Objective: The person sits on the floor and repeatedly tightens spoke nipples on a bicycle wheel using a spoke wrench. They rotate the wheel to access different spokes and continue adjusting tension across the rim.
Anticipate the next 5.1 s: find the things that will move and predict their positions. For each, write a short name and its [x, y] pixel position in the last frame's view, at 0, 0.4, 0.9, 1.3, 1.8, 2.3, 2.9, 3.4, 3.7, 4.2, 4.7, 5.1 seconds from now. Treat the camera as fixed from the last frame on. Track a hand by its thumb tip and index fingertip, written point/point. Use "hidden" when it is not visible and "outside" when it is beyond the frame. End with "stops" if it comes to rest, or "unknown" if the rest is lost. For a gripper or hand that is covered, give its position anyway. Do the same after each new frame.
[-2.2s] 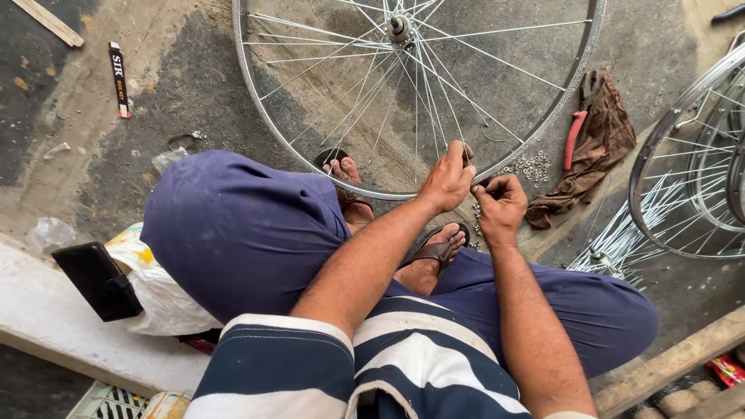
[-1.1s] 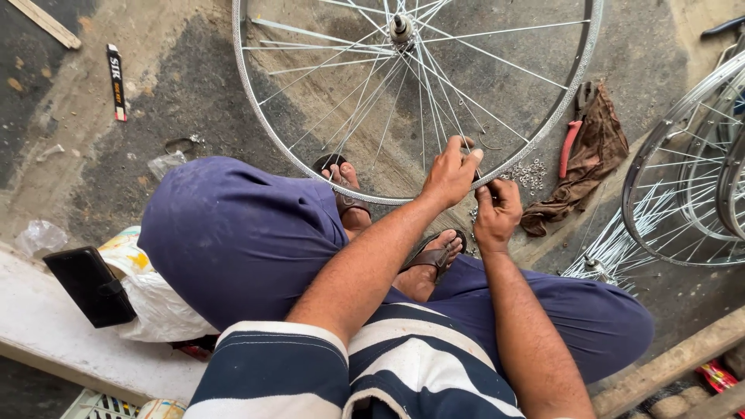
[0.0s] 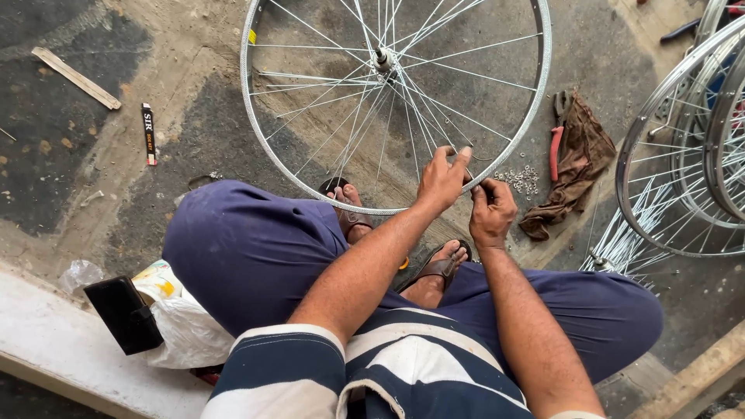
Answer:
left hand: [468, 152]/[450, 151] [470, 151]/[452, 149] [472, 151]/[453, 149] [471, 151]/[454, 149] [468, 157]/[465, 149] [469, 159]/[464, 150] [470, 160]/[464, 153] [470, 161]/[462, 153] [470, 161]/[459, 156] [461, 174]/[465, 175] stops

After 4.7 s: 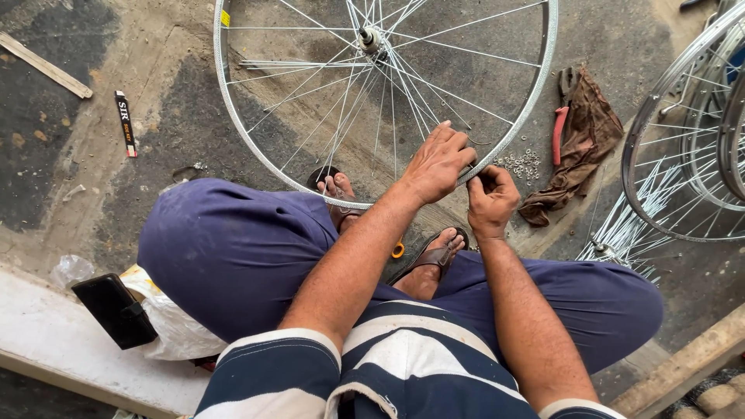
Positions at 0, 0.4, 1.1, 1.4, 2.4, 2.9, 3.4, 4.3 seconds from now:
left hand: [454, 160]/[467, 162] [459, 158]/[465, 162] [458, 157]/[467, 161] [462, 159]/[469, 161] [463, 158]/[472, 163] [462, 160]/[475, 163] [455, 155]/[472, 157] [455, 124]/[461, 120]
right hand: [475, 174]/[480, 170] [474, 174]/[482, 169] [475, 176]/[481, 170] [475, 175]/[481, 168] [471, 194]/[473, 187] [474, 204]/[479, 199] [483, 206]/[486, 204] [492, 200]/[493, 195]

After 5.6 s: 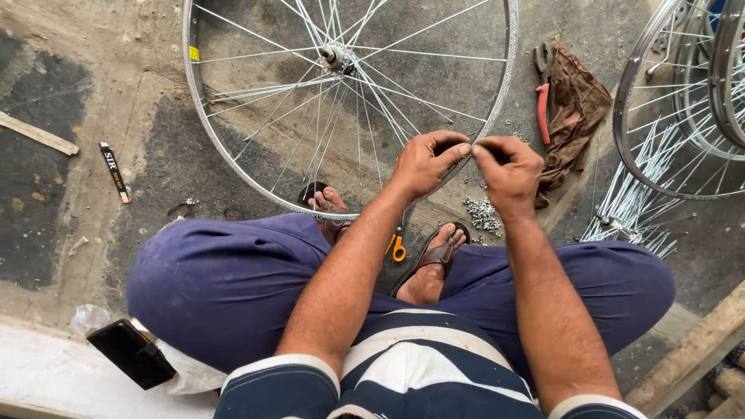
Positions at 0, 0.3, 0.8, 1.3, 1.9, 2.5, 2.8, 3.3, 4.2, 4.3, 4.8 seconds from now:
left hand: [464, 149]/[465, 142] [462, 156]/[466, 150] [463, 160]/[466, 154] [439, 145]/[424, 142] [442, 158]/[433, 155] [443, 158]/[435, 155] [443, 155]/[432, 153] stops
right hand: [481, 149]/[483, 143] [470, 162]/[470, 153] [470, 165]/[472, 158] [464, 179]/[466, 168] [453, 178]/[471, 168] [456, 176]/[473, 169] [454, 175]/[470, 169] [454, 173]/[465, 170] [457, 172]/[472, 168] stops

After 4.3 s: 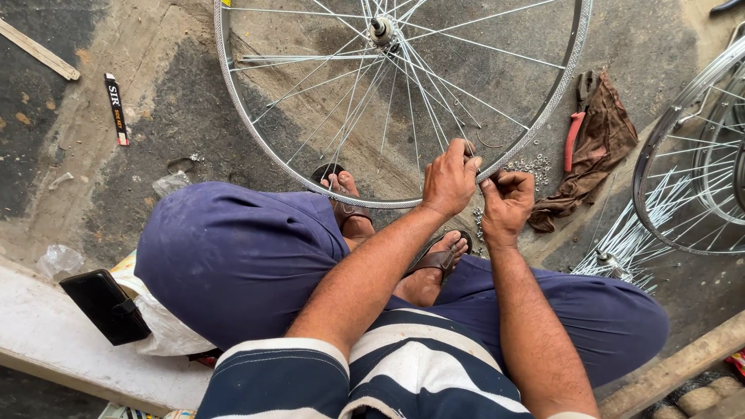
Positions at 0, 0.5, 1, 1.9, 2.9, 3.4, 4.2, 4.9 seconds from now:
silver spoked bicycle wheel with yellow sticker: [382, 31] [383, 32] [385, 28] [387, 30] [396, 29] [395, 21] [386, 21] [387, 27]
left hand: [476, 154]/[469, 153] [478, 156]/[470, 154] [479, 149]/[472, 135] [484, 149]/[467, 131] [449, 122]/[439, 114] [394, 83]/[381, 61] [408, 68]/[403, 60] [427, 113]/[433, 119]
right hand: [486, 180]/[503, 179] [487, 179]/[504, 180] [492, 173]/[496, 171] [492, 176]/[500, 169] [491, 174]/[500, 165] [493, 173]/[499, 166] [487, 170]/[490, 162] [489, 166]/[495, 159]

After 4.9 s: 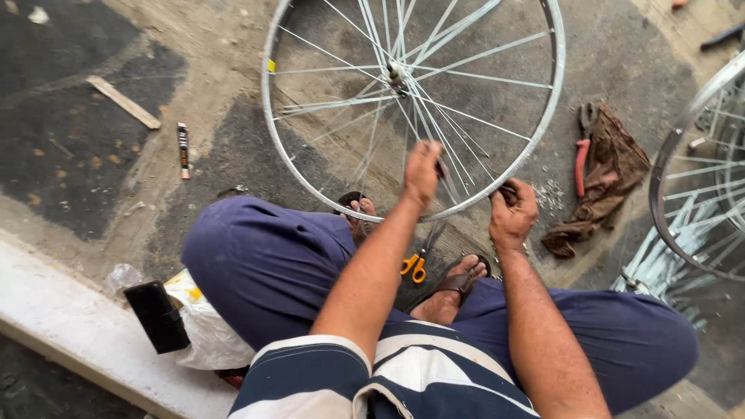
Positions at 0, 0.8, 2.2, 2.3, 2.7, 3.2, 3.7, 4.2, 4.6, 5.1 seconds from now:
silver spoked bicycle wheel with yellow sticker: [398, 79] [405, 87] [408, 81] [409, 79] [410, 90] [407, 88] [408, 91] [408, 89] [401, 85] [393, 85]
left hand: [436, 145]/[443, 149] [434, 195]/[410, 153] [468, 195]/[455, 197] [468, 197]/[455, 198] [479, 193]/[469, 197] [487, 199]/[474, 197] [488, 198]/[474, 196] [490, 198]/[478, 194] [489, 189]/[477, 187] [485, 188]/[473, 186]
right hand: [500, 189]/[504, 182] [506, 196]/[509, 191] [521, 185]/[523, 177] [522, 184]/[524, 177] [535, 186]/[543, 177] [557, 212]/[564, 211] [556, 215]/[559, 210] [567, 208]/[568, 203] [523, 221]/[525, 215] [520, 232]/[519, 235]

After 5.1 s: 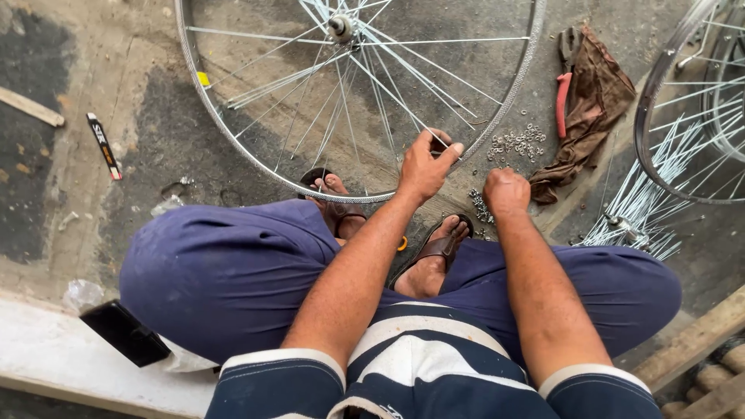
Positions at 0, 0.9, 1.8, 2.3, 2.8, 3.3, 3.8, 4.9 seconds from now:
silver spoked bicycle wheel with yellow sticker: [342, 29] [356, 21] [368, 22] [366, 19] [365, 20] [355, 15] outside outside
left hand: [461, 148]/[447, 144] [462, 128]/[452, 134] [470, 134]/[462, 139] [470, 128]/[462, 138] [469, 130]/[462, 137] [463, 118]/[447, 113] [271, 167]/[275, 116] [301, 200]/[293, 198]
right hand: [496, 180]/[495, 184] [493, 161]/[494, 153] [480, 156]/[493, 149] [480, 153]/[493, 150] [482, 153]/[493, 146] [488, 146]/[491, 137] [496, 109]/[500, 100] [488, 91]/[492, 80]

